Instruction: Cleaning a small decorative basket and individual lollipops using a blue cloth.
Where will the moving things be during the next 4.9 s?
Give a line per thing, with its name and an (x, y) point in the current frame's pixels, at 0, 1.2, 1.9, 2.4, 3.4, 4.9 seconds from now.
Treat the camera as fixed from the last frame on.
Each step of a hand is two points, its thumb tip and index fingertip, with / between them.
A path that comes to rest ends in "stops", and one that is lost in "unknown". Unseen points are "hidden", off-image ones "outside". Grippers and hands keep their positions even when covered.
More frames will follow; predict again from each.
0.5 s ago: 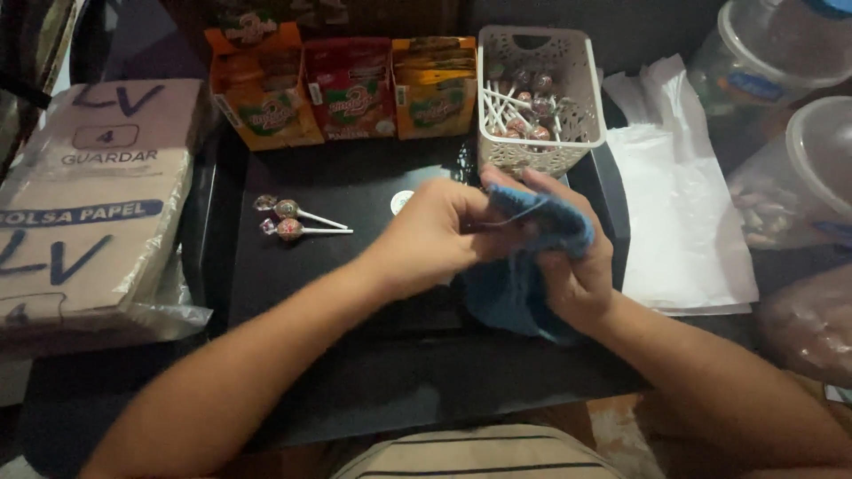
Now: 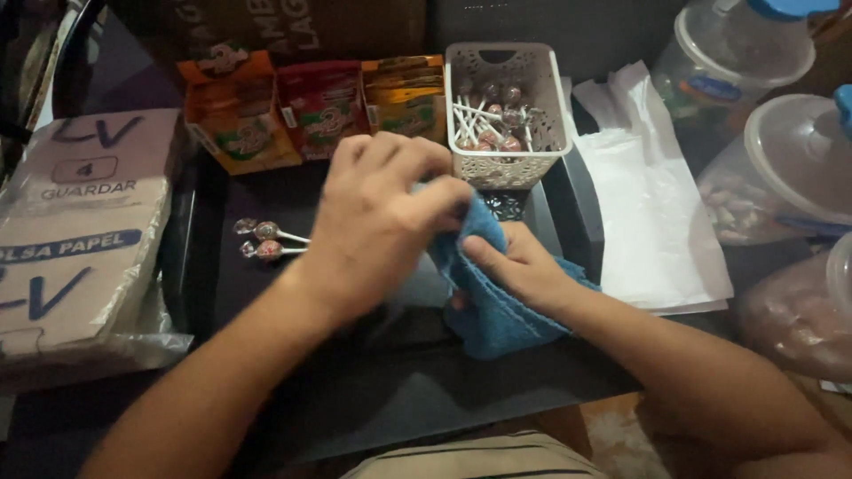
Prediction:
blue cloth: (506, 293) (493, 294) (477, 256) (477, 275) stops
greenish-brown wrapped lollipop: (270, 232) (270, 232) (389, 229) (407, 230) hidden hidden
left hand: (461, 212)/(463, 200) (296, 211)/(296, 207) (430, 233)/(430, 213) (452, 245)/(451, 242) (459, 247)/(457, 239) (458, 216)/(465, 204)
right hand: (467, 246)/(463, 287) (445, 259)/(461, 280) (478, 245)/(487, 179) (474, 257)/(474, 217) (463, 262)/(457, 262) (470, 233)/(465, 220)

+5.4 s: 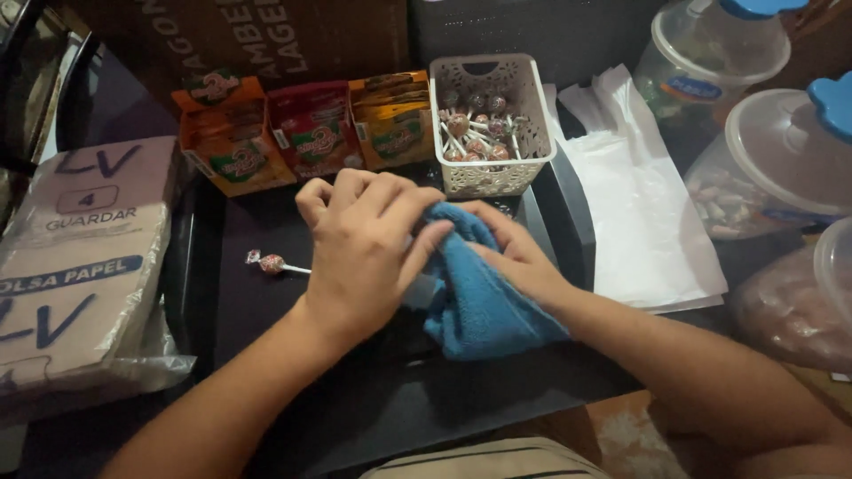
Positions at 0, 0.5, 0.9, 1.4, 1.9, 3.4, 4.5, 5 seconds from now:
blue cloth: (479, 293) (477, 309) (476, 314) (459, 309) (453, 259) (484, 294) (480, 304) (545, 211)
white perforated basket: (490, 124) (490, 124) (490, 124) (490, 124) (490, 124) (490, 124) (506, 111) (480, 118)
red wrapped lollipop: (276, 265) (276, 265) (285, 265) (297, 265) (442, 182) hidden hidden hidden
left hand: (450, 227)/(442, 201) (488, 105)/(508, 92) (505, 127)/(528, 143) (277, 253)/(286, 240) (478, 220)/(465, 214) (533, 135)/(536, 125) (478, 166)/(471, 156) (368, 229)/(375, 217)
right hand: (464, 247)/(447, 222) (447, 283)/(419, 258) (458, 289)/(415, 266) (431, 280)/(409, 253) (439, 277)/(447, 211) (442, 278)/(452, 281) (437, 281)/(421, 266) (532, 171)/(537, 121)

